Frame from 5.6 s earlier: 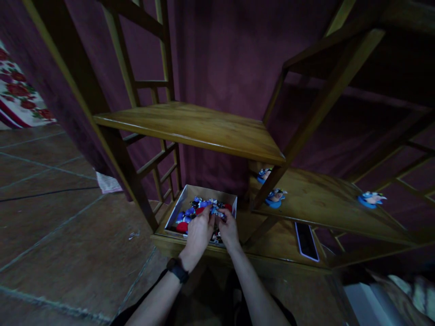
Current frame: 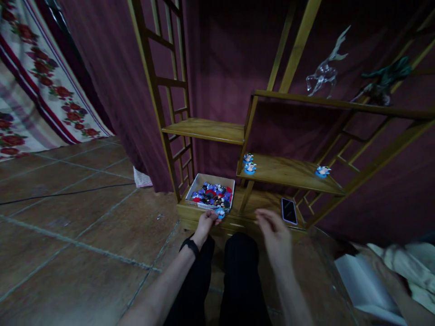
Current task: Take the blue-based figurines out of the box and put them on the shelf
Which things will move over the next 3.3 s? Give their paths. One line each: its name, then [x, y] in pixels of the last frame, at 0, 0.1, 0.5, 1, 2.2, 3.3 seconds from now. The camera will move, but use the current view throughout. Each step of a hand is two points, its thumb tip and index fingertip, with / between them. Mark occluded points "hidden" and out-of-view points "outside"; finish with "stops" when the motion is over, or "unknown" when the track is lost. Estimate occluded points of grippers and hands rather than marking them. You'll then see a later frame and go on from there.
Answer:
small figurine on a light blue base: [220, 215] [220, 215] [223, 216] [224, 214] hidden [347, 173]
left hand: [220, 215]/[219, 216] [221, 216]/[220, 216] [224, 217]/[224, 217] [226, 218]/[225, 213] stops

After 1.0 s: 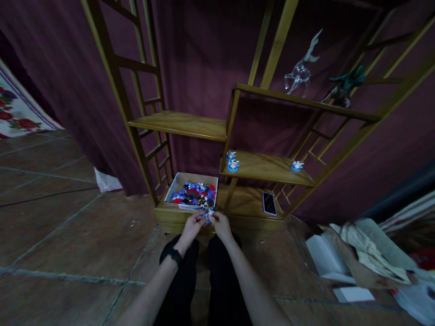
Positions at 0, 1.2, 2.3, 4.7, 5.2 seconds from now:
small figurine on a light blue base: [207, 216] hidden [304, 173] [299, 174] [299, 174]

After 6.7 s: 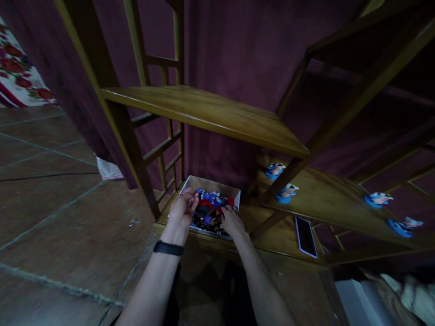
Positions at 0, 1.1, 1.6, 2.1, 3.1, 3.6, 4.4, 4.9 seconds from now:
round purple figurine base: hidden hidden hidden hidden [189, 188] [207, 193] [219, 199] [217, 203]
left hand: [193, 196]/[191, 190] [183, 188]/[183, 182] [183, 188]/[182, 182] [190, 191]/[190, 185] [189, 191]/[186, 187] [207, 194]/[206, 193] [220, 204]/[220, 200] [217, 204]/[215, 201]
right hand: [223, 215]/[220, 208] [206, 207]/[200, 204] [219, 205]/[221, 197] [222, 203]/[221, 202] unknown

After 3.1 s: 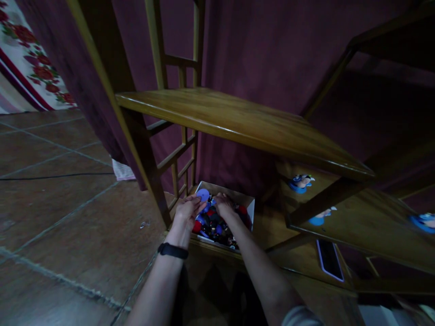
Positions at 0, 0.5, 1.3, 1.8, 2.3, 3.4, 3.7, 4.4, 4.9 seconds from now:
white and purple figurine: hidden [233, 212] [242, 211] [239, 213] [240, 213] [237, 209] [235, 209] [230, 209] [230, 208]
round purple figurine base: [203, 196] [222, 202] [234, 210] [231, 213] [233, 213] [230, 211] [230, 212] [228, 214] [228, 215]
left hand: [202, 199]/[199, 195] [222, 204]/[221, 202] [235, 215]/[235, 211] [232, 215]/[229, 212] [234, 215]/[233, 213] [233, 214]/[229, 211] stops

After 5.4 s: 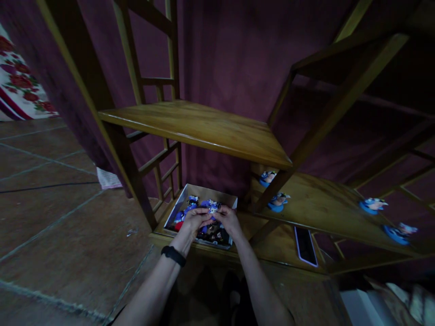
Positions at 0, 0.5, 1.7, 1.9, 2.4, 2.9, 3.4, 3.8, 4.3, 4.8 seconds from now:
white and purple figurine: [213, 207] [217, 207] [212, 207] [212, 208] [225, 226] [328, 234] [305, 181] [294, 180] [295, 183] [295, 183]
round purple figurine base: [211, 211] [212, 206] [210, 215] [210, 216] [221, 233] [316, 239] [300, 188] [289, 186] stops
left hand: [213, 215]/[211, 211] [216, 212]/[213, 202] [209, 212]/[208, 209] [209, 216]/[208, 211] [218, 232]/[217, 224] [207, 233]/[207, 226] [203, 230]/[203, 223] [204, 228]/[205, 221] [203, 224]/[204, 218] [194, 205]/[193, 200]
right hand: [214, 214]/[216, 215] [217, 212]/[216, 204] [216, 211]/[216, 213] [216, 214]/[215, 215] [220, 232]/[221, 226] [324, 246]/[317, 229] [300, 186]/[300, 181] [290, 186]/[290, 183] [297, 190]/[299, 180] [222, 222]/[216, 220]

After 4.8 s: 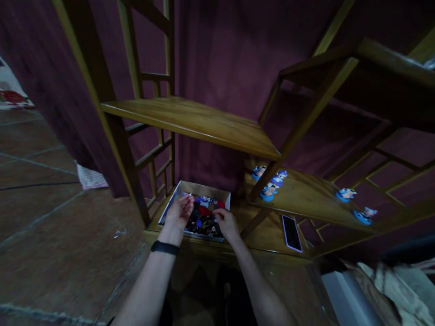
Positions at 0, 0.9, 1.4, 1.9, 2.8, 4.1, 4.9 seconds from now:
round purple figurine base: hidden [204, 202] [202, 206] [186, 196] [206, 204] [206, 208] [207, 208]
left hand: [189, 201]/[188, 196] [179, 196]/[179, 192] [198, 205]/[196, 201] [183, 198]/[183, 194] [206, 203]/[203, 201] [209, 206]/[206, 206] [207, 208]/[206, 207]
right hand: [216, 215]/[211, 214] [208, 202]/[207, 200] [213, 202]/[210, 203] unknown

